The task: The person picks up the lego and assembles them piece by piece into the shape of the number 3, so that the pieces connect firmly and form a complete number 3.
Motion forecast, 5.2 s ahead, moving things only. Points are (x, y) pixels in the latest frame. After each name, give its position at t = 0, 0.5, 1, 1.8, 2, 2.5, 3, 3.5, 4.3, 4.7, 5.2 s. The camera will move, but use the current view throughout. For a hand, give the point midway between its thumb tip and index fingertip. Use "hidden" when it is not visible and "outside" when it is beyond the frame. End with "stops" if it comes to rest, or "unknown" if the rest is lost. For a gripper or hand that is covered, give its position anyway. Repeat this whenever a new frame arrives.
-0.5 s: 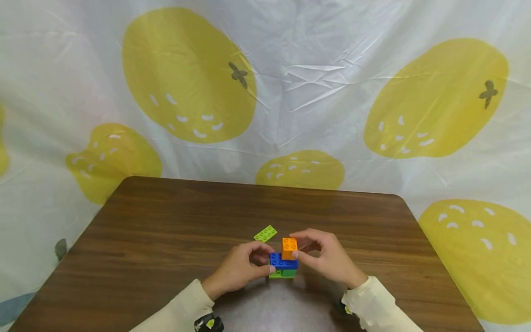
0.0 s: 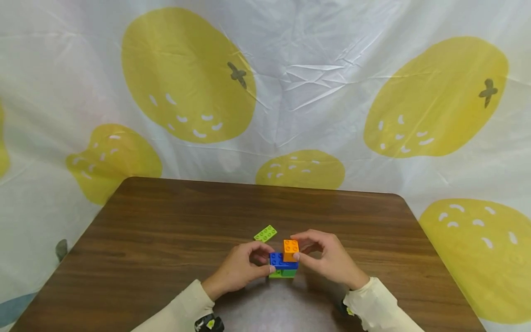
right hand: (294, 242) (294, 246) (294, 248) (293, 249) (294, 249) (295, 251) (296, 252) (294, 249) (290, 239) (288, 235) (285, 229)

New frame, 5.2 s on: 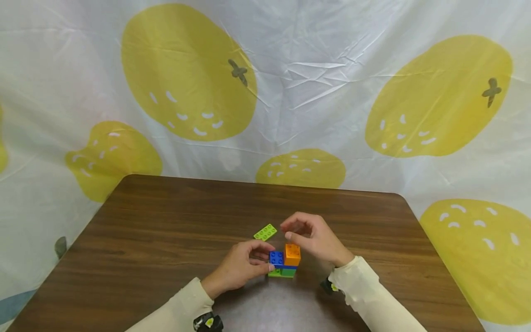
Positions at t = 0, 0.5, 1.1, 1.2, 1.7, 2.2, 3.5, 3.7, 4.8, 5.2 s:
right hand: (285, 228) (281, 224) (276, 220) (275, 219) (274, 220) (271, 225) (270, 229) (272, 229) (278, 223) (279, 223)

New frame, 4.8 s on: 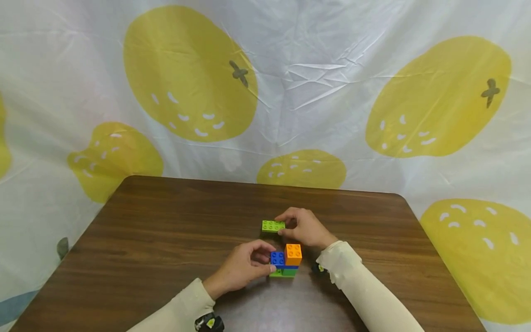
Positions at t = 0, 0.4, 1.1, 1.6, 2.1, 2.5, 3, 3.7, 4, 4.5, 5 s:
lime green flat lego plate: (273, 226) (274, 227) (278, 225) (279, 226) (280, 225) (281, 227) (282, 232) (284, 237) (285, 241) (285, 246) (286, 248)
right hand: (279, 223) (280, 224) (283, 223) (284, 224) (285, 224) (287, 225) (288, 230) (289, 236) (290, 239) (291, 243) (291, 245)

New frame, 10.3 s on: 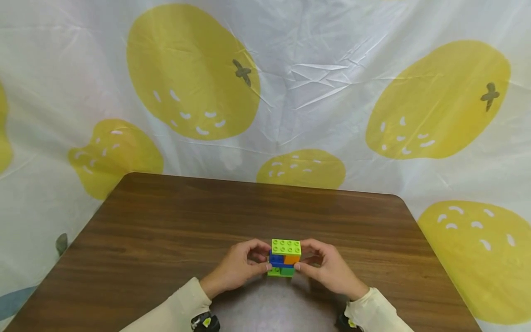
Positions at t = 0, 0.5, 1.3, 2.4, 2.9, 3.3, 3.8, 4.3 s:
orange square lego brick: (292, 259) (292, 257) (291, 249) (288, 239) (283, 234) stops
lime green flat lego plate: (286, 246) (287, 243) (286, 235) (282, 228) (277, 224) stops
blue and green lego assembly: (282, 267) (282, 268) (282, 268) (283, 263) (278, 256) (275, 255) stops
left hand: (274, 253) (275, 252) (275, 247) (272, 238) (269, 233) stops
right hand: (295, 252) (295, 251) (295, 244) (294, 236) (289, 233) (286, 233) stops

